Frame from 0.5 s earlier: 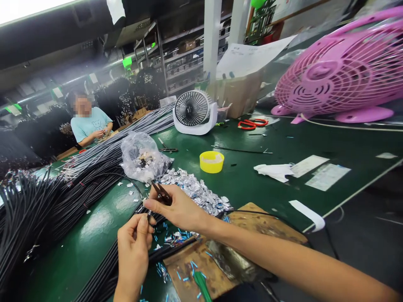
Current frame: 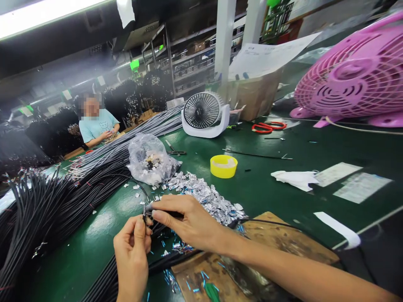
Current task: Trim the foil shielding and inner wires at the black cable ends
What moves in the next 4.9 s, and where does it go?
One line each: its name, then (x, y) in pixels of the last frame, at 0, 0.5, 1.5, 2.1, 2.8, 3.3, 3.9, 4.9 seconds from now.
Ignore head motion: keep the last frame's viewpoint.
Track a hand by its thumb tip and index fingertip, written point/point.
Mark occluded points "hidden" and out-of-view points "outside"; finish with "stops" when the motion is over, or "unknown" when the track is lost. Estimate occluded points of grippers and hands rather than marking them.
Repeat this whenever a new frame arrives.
dark metal thread snips: (171, 215) (173, 215) (193, 240) (188, 244) (159, 209) (171, 199) (167, 220) (172, 221)
black cable with stripped end: (147, 221) (147, 218) (183, 256) (163, 237) (142, 215) (144, 230) (137, 227) (141, 228)
left hand: (143, 218)/(154, 223) (150, 221)/(153, 225) (187, 259)/(193, 280) (161, 224)/(162, 229) (144, 217)/(147, 222) (140, 226)/(148, 230) (132, 233)/(141, 227) (141, 227)/(152, 240)
right hand: (152, 210)/(155, 223) (154, 212)/(153, 219) (204, 264)/(211, 272) (178, 251)/(185, 261) (151, 211)/(146, 215) (147, 214)/(167, 222) (148, 217)/(146, 227) (150, 217)/(155, 231)

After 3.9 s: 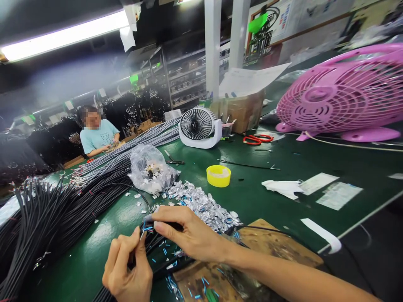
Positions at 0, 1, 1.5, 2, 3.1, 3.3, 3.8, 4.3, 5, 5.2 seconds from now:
dark metal thread snips: (170, 226) (174, 226) (166, 217) (171, 222) (171, 229) (197, 183) (180, 217) (181, 221) stops
black cable with stripped end: (142, 232) (146, 233) (153, 241) (160, 227) (155, 232) (152, 232) (156, 229) (158, 230) (158, 233) (159, 233)
left hand: (138, 239)/(145, 233) (146, 233)/(156, 246) unknown
right hand: (152, 223)/(150, 233) (154, 222)/(159, 237) (148, 227)/(164, 236) (153, 219)/(166, 228) (161, 219)/(169, 230) (171, 191)/(179, 204) (162, 217)/(172, 228) (165, 221)/(166, 228) (164, 221)/(173, 230) (163, 220)/(171, 231)

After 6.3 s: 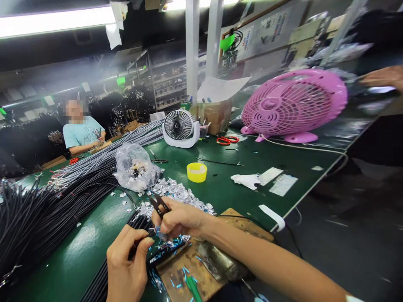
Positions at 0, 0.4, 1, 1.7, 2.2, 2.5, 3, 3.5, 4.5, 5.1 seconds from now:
dark metal thread snips: (161, 207) (163, 208) (162, 208) (163, 213) (165, 221) (165, 221) (165, 220) (165, 221) (163, 225) (168, 208)
black cable with stripped end: (151, 237) (144, 229) (143, 229) (141, 230) (137, 230) (136, 230) (137, 229) (137, 231) (145, 233) (153, 240)
left hand: (146, 235)/(152, 244) (140, 231)/(147, 250) (140, 232)/(148, 253) (137, 234)/(143, 222) (136, 231)/(140, 227) (135, 232)/(139, 226) (136, 237)/(137, 228) (134, 229)/(144, 245) (148, 234)/(153, 248) (155, 240)/(150, 253)
right hand: (158, 222)/(162, 224) (152, 221)/(161, 226) (149, 215)/(158, 225) (145, 220)/(157, 228) (145, 219)/(147, 233) (145, 220)/(148, 235) (144, 218)/(152, 236) (146, 221)/(146, 232) (151, 227)/(157, 237) (153, 219)/(168, 228)

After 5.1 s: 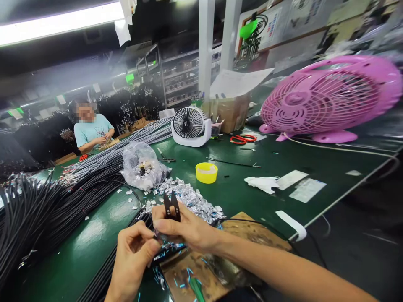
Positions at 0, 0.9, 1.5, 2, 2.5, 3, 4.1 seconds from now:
dark metal thread snips: (171, 208) (176, 232) (181, 213) (170, 205) (177, 215) (182, 203) (181, 212)
black cable with stripped end: (156, 238) (149, 230) (152, 229) (156, 234) (150, 232) (149, 227) (147, 225)
left hand: (158, 239)/(152, 251) (149, 228)/(155, 248) (155, 225)/(154, 252) (157, 230)/(161, 252) (151, 232)/(155, 251) (147, 227)/(154, 247) (147, 226)/(153, 243)
right hand: (155, 218)/(170, 228) (161, 229)/(161, 238) (163, 205)/(170, 223) (153, 219)/(172, 231) (160, 210)/(161, 220) (160, 200)/(169, 214) (157, 220)/(153, 214)

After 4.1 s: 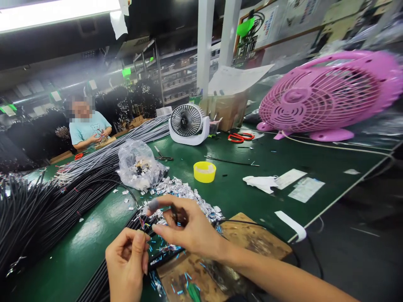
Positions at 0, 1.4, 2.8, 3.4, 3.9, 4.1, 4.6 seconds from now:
dark metal thread snips: (178, 216) (176, 190) (166, 223) (159, 221) (164, 224) (169, 223) (166, 241)
black cable with stripped end: hidden (147, 232) (140, 230) (137, 227) (139, 228) (142, 233) (133, 241)
left hand: (143, 230)/(149, 248) (146, 235)/(152, 235) (141, 231)/(146, 233) (138, 231)/(138, 230) (138, 231)/(142, 232) (140, 231)/(148, 245) (141, 241)/(147, 234)
right hand: (153, 224)/(149, 217) (158, 189)/(151, 207) (145, 221)/(152, 232) (145, 221)/(141, 219) (144, 222)/(145, 229) (147, 225)/(147, 225) (146, 239)/(134, 242)

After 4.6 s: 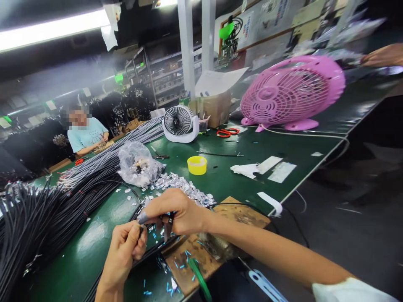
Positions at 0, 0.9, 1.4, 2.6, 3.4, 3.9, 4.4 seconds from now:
dark metal thread snips: (167, 219) (152, 209) (154, 204) (156, 204) (160, 207) (157, 203) (158, 209)
black cable with stripped end: (140, 226) (134, 217) (140, 217) (138, 211) (143, 214) (132, 218) (133, 218)
left hand: (147, 228)/(151, 223) (132, 215)/(139, 232) (140, 218)/(141, 231) (138, 213)/(141, 212) (141, 215)/(145, 222) (133, 219)/(135, 216) (134, 220)/(135, 217)
right hand: (151, 219)/(141, 224) (138, 213)/(135, 216) (142, 209)/(148, 217) (143, 205)/(148, 213) (152, 209)/(154, 217) (144, 203)/(137, 201) (142, 209)/(146, 220)

